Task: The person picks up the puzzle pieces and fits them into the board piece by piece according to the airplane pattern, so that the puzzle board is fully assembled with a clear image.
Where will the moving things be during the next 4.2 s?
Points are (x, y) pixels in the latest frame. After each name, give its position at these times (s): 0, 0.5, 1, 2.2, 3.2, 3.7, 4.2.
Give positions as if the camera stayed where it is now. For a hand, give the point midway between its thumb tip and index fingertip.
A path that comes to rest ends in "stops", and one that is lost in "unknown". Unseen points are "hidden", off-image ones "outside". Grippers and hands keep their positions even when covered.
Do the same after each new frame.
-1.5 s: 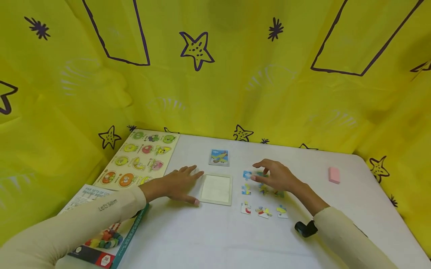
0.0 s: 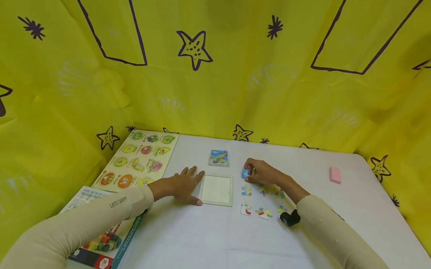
blue sky corner puzzle piece: (246, 174) (239, 175) (232, 176) (221, 181) (211, 179) stops
right hand: (248, 176) (242, 174) (234, 174) (226, 179) (216, 179) stops

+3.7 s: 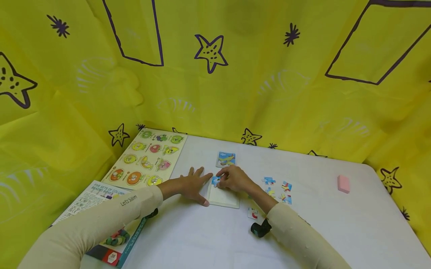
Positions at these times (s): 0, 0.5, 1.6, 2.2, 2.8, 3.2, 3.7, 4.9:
right hand: (220, 182) (220, 182) (223, 179) (251, 171) (273, 180) stops

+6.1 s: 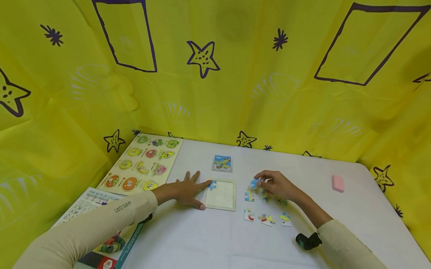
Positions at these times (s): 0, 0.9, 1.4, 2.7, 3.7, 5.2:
blue sky edge puzzle piece: (255, 183) (247, 183) (240, 182) (223, 182) (220, 184) (220, 185)
right hand: (259, 183) (251, 186) (244, 184) (226, 183) (224, 186) (225, 187)

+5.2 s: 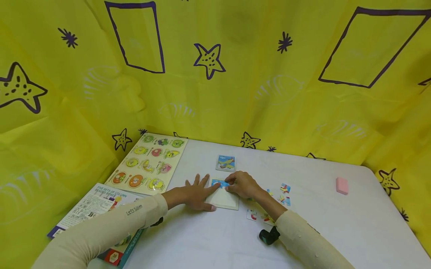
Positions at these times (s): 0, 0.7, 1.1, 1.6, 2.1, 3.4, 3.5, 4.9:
airplane tail corner puzzle piece: (285, 188) (285, 188) (285, 188) (285, 188) hidden (286, 188) (286, 187) (274, 185)
right hand: (228, 186) (229, 186) (230, 186) (247, 183) (271, 182) (288, 189) (288, 189) (276, 185)

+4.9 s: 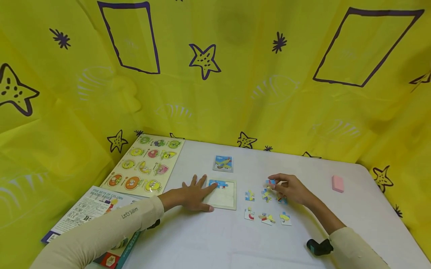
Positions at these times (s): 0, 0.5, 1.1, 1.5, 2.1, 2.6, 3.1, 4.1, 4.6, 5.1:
airplane tail corner puzzle piece: (271, 184) (268, 183) (259, 186) (250, 185) (238, 184) (231, 185) stops
right hand: (273, 184) (272, 183) (264, 187) (253, 185) (241, 184) (235, 185) stops

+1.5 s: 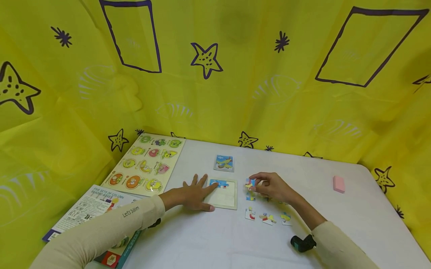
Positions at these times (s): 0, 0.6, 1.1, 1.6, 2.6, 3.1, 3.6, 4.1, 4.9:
airplane tail corner puzzle piece: (251, 185) (239, 184) (232, 184) stops
right hand: (254, 185) (242, 184) (236, 184) (234, 186) (234, 186) (235, 186) (235, 187) (234, 187) (253, 192)

